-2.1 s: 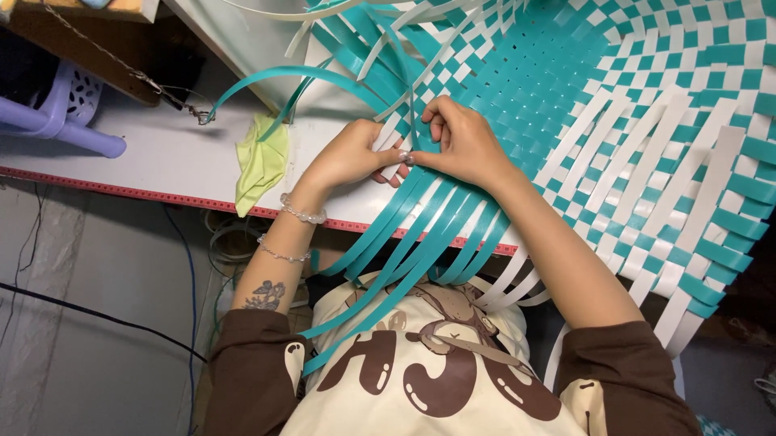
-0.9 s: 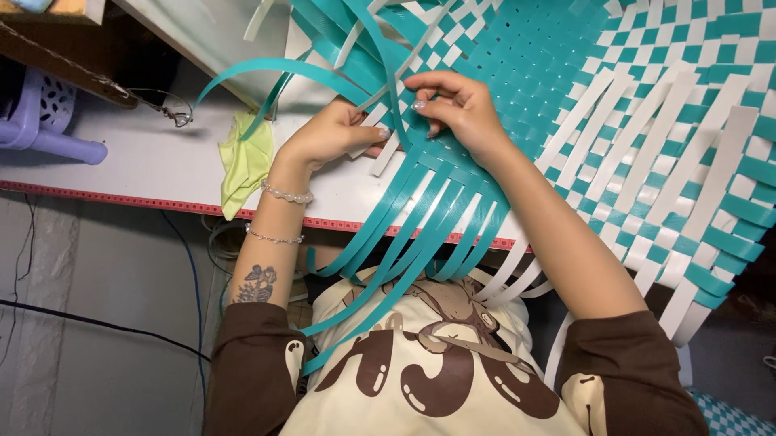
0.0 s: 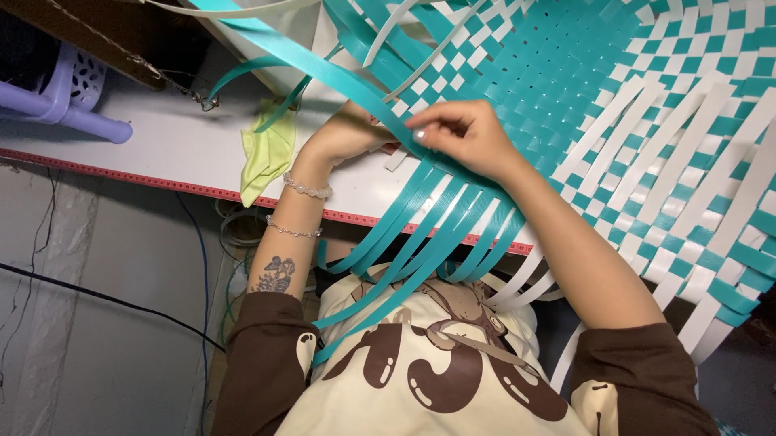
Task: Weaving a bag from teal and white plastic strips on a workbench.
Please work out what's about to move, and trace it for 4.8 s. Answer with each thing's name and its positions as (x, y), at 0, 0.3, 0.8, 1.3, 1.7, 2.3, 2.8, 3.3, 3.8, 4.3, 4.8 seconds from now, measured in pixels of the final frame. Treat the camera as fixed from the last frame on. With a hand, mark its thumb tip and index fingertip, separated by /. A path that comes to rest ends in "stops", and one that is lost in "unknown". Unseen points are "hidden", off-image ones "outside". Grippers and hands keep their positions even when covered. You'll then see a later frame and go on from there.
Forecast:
teal and white woven bag: (584, 124) (585, 124) (583, 121) (588, 121) (589, 120) (589, 117) (596, 120) (601, 118) (603, 95) (599, 84) (603, 78)
left hand: (409, 138)/(407, 121) (408, 137)/(417, 110) (410, 143)/(411, 130) (416, 137)/(407, 127) (402, 147)/(401, 120) (392, 144)/(393, 109) (410, 152)/(417, 105) (409, 130)/(412, 94) (436, 86)/(438, 71) (431, 84)/(425, 60) (428, 51)/(423, 27)
right hand: (415, 135)/(406, 123) (462, 81)/(452, 76) (445, 94)/(438, 89) (439, 96)/(435, 91) (421, 120)/(412, 108) (417, 131)/(402, 117) (426, 135)/(412, 124) (419, 159)/(403, 153) (509, 40)/(497, 30) (467, 29)/(465, 35) (480, 27)/(470, 7)

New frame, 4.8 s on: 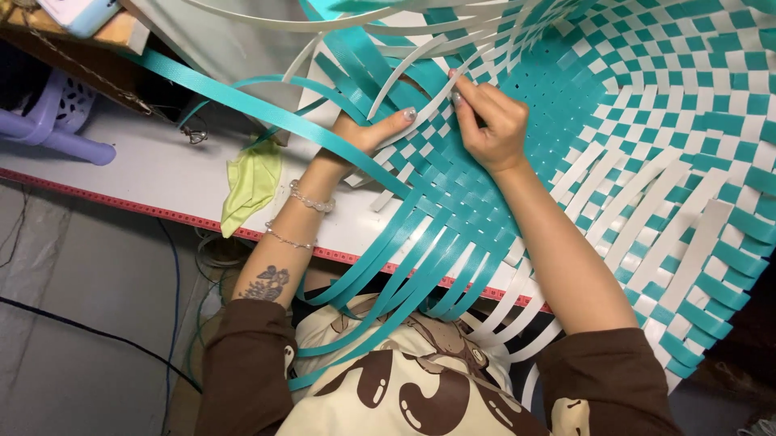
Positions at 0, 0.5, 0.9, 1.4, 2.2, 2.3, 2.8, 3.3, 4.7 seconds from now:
teal and white woven bag: (567, 151) (570, 149) (573, 146) (582, 144) (576, 150) stops
left hand: (411, 112)/(408, 86) (384, 84)/(392, 66) (388, 87)/(400, 73) (399, 125)/(408, 117) (388, 84)/(402, 82) (387, 83)/(401, 82) (389, 81)/(408, 79) (387, 84)/(400, 80) (398, 99)/(414, 101)
right hand: (460, 93)/(451, 76) (491, 79)/(474, 49) (492, 73)/(487, 49) (471, 97)/(457, 91) (509, 74)/(527, 95) (500, 80)/(533, 99) (503, 78)/(519, 118) (494, 87)/(525, 48) (492, 65)/(491, 47)

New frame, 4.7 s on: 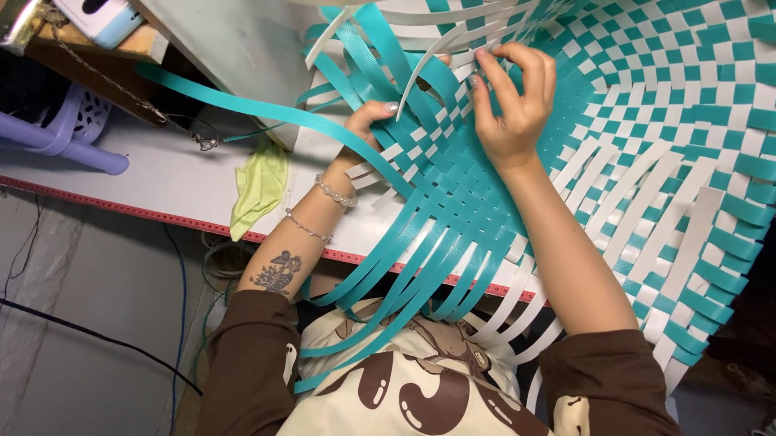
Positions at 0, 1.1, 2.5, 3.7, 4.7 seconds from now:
left hand: (394, 106)/(409, 107) (391, 130)/(395, 122) (397, 113)/(420, 118) (379, 86)/(397, 76) (380, 84)/(401, 75)
right hand: (481, 69)/(479, 52) (472, 68)/(494, 83) (461, 67)/(480, 68) (491, 69)/(501, 89) (497, 66)/(513, 89)

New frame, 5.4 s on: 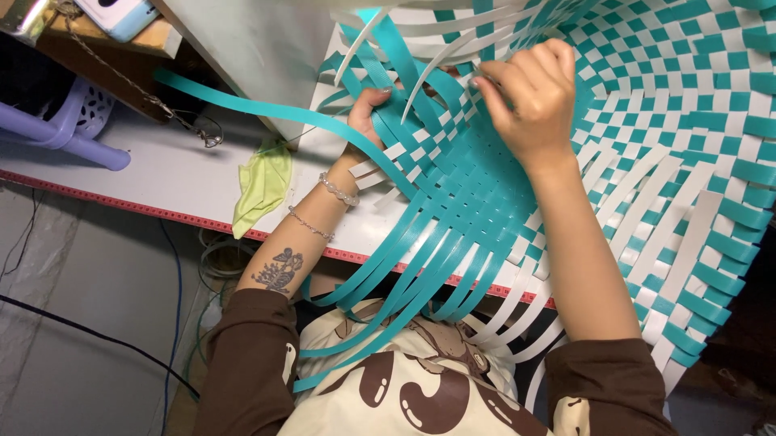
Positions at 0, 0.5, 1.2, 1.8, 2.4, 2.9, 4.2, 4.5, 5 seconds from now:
left hand: (385, 89)/(411, 82) (391, 93)/(400, 91) (383, 89)/(404, 89) (386, 91)/(400, 85) (384, 87)/(406, 79) (386, 87)/(439, 62) (390, 91)/(442, 67) (389, 94)/(407, 89) (386, 89)/(397, 87)
right hand: (474, 68)/(483, 71) (478, 59)/(491, 59) (520, 96)/(528, 101) (477, 76)/(481, 81) (466, 80)/(462, 65) (468, 80)/(464, 52) (490, 78)/(468, 62) (483, 78)/(475, 68) (483, 79)/(483, 68)

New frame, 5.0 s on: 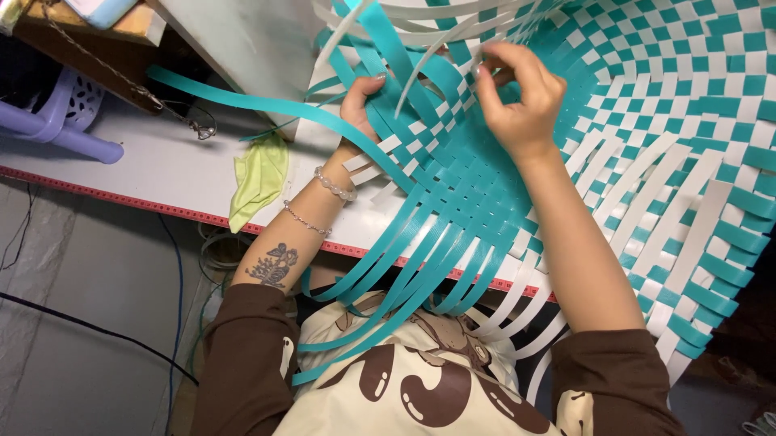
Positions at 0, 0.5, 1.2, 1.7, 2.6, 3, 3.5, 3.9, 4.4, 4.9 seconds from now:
left hand: (382, 76)/(394, 74) (388, 78)/(411, 76) (411, 85)/(435, 61) (396, 110)/(389, 88) (401, 123)/(400, 94) (397, 109)/(398, 91) (402, 88)/(408, 88) (408, 88)/(396, 71) (409, 90)/(408, 79) (376, 131)/(396, 94)
right hand: (482, 63)/(483, 52) (473, 69)/(452, 56) (453, 81)/(484, 80) (461, 78)/(460, 67) (471, 67)/(476, 80) (471, 73)/(461, 66) (447, 92)/(449, 70) (448, 93)/(460, 79) (450, 87)/(465, 79) (441, 92)/(465, 89)

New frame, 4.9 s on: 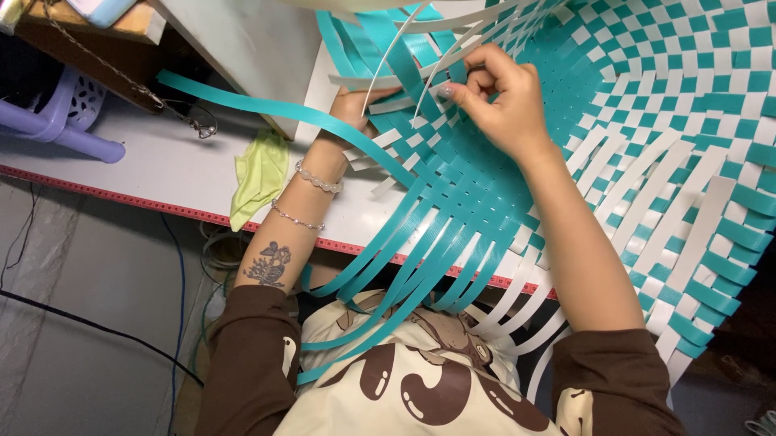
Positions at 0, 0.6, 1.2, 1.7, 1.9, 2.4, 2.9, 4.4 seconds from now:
left hand: (377, 127)/(397, 89) (411, 91)/(392, 58) (407, 75)/(394, 53) (410, 86)/(407, 71) (402, 88)/(406, 85) (398, 94)/(409, 90) (396, 103)/(398, 98) (409, 95)/(413, 81)
right hand: (442, 86)/(467, 83) (452, 72)/(472, 80) (458, 75)/(469, 61) (447, 80)/(446, 74) (450, 84)/(445, 73) (459, 81)/(445, 63) (476, 75)/(450, 56) (454, 82)/(476, 74)

